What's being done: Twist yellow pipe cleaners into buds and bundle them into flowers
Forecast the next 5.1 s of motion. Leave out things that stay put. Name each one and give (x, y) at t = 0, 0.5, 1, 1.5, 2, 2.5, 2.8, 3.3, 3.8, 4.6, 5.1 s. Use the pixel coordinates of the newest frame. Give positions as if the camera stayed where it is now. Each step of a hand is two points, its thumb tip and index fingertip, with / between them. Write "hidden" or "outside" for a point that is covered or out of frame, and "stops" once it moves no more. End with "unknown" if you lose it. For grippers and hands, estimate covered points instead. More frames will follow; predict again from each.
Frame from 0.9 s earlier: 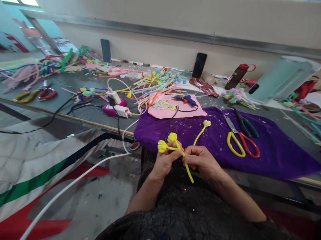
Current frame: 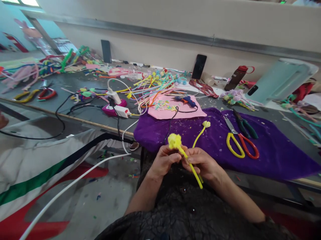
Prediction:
yellow pipe cleaner flower sprig: (182, 152) (179, 149) (181, 150) (180, 157) (178, 146) (185, 149) (183, 151) (180, 148) (185, 149) (179, 150) (176, 151)
left hand: (182, 158)/(183, 152) (184, 153)/(183, 152) (184, 155)/(183, 150) (185, 165)/(185, 161) (183, 153)/(182, 154) (183, 156)/(186, 151) (184, 157)/(186, 155) stops
right hand: (188, 160)/(188, 165) (185, 157)/(187, 162) (185, 158)/(187, 162) (189, 167)/(185, 170) (185, 157)/(185, 159) (189, 161)/(189, 165) (189, 163)/(189, 168) (188, 161)/(186, 154) (188, 158)/(186, 160) stops

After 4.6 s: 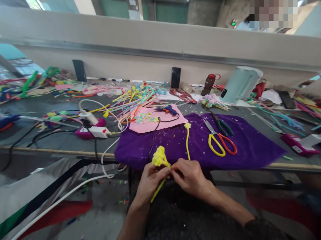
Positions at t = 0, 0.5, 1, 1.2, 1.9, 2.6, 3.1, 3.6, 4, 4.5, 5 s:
yellow pipe cleaner flower sprig: (164, 163) (161, 165) (160, 163) (164, 163) (155, 159) (155, 162) (154, 159) (150, 160) (152, 159) stops
yellow pipe cleaner single-bud stem: (188, 139) (188, 139) (188, 139) (188, 139) (194, 144) (175, 174) (169, 173) (165, 166) stops
left hand: (170, 169)/(169, 168) (169, 168)/(169, 166) (166, 166)/(168, 164) (168, 167)/(169, 165) (161, 161)/(162, 158) (163, 162)/(163, 157) (164, 161)/(164, 156) (160, 159)/(161, 157) (162, 159)/(163, 158) (163, 161)/(166, 162) (163, 163)/(166, 162)
right hand: (174, 172)/(172, 174) (174, 171)/(174, 173) (187, 149)/(186, 151) (196, 132)/(195, 134) (188, 135)/(190, 138) (173, 166)/(172, 166) (170, 164)/(169, 165) (167, 161)/(166, 160) (167, 161)/(165, 161) (168, 162)/(167, 162) (168, 163)/(168, 165)

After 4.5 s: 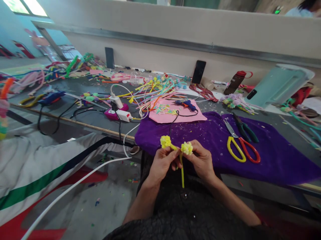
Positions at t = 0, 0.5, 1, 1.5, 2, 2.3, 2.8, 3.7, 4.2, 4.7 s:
left hand: (180, 151)/(183, 153) (180, 153)/(182, 153) (180, 155)/(178, 151) (181, 155)/(180, 151) (180, 155)/(181, 152) (181, 156)/(181, 152) (180, 151)/(181, 150) (178, 149)/(176, 145) (180, 149)/(179, 146) (179, 149)/(179, 146)

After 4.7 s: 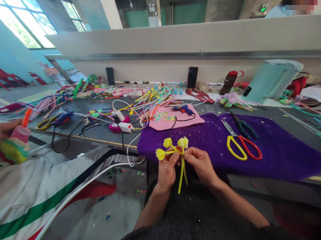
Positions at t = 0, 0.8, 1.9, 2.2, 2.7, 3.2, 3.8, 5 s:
yellow pipe cleaner flower sprig: (172, 150) (173, 152) (175, 152) (178, 151) (192, 171) (192, 171) (191, 177) (188, 175)
yellow pipe cleaner single-bud stem: (183, 154) (184, 157) (186, 155) (189, 154) (196, 165) (193, 166) (197, 173) hidden
left hand: (178, 153)/(178, 150) (184, 156)/(182, 154) (184, 157)/(183, 153) (186, 160)/(185, 154) (187, 157)/(193, 164) (192, 169)/(195, 168) (193, 172)/(193, 174) (191, 164)/(190, 168)
right hand: (184, 154)/(186, 161) (186, 157)/(188, 164) (189, 156)/(189, 162) (192, 155)/(194, 161) (199, 165)/(202, 168) (199, 168)/(202, 170) (199, 170)/(202, 172) (199, 163)/(199, 166)

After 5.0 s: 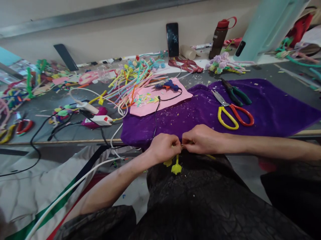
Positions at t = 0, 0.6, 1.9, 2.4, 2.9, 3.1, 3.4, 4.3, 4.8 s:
yellow pipe cleaner flower sprig: (177, 159) (175, 131) (179, 152) (178, 156) (172, 136) (170, 129) (168, 129) stops
yellow pipe cleaner single-bud stem: hidden hidden (178, 146) (177, 138) (176, 129) (178, 126) (176, 130) stops
left hand: (180, 147)/(179, 151) (175, 126)/(174, 130) (179, 147)/(178, 149) (180, 150)/(179, 152) (174, 140)/(174, 134) (176, 137)/(174, 132) (174, 132)/(174, 132) (174, 131)/(175, 134) (177, 135)/(177, 135)
right hand: (187, 145)/(188, 147) (183, 135)/(178, 131) (184, 142)/(180, 144) (192, 145)/(186, 144) (183, 138)/(183, 139) (182, 139)/(182, 141) (180, 141)/(180, 147) (184, 138)/(185, 147) (183, 139)/(184, 146)

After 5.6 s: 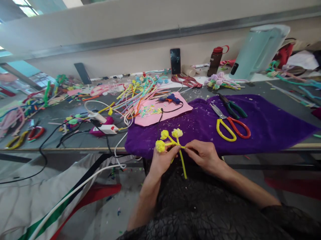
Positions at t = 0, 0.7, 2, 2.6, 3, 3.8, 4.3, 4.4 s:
yellow pipe cleaner single-bud stem: (179, 143) (184, 143) (178, 138) (179, 142) (180, 141) (184, 145) stops
right hand: (188, 150)/(185, 151) (190, 147)/(190, 150) (188, 152)/(181, 149) (187, 150)/(182, 144) (185, 148)/(181, 145) (186, 151)/(184, 154) (187, 152)/(187, 157) (187, 151)/(186, 157)

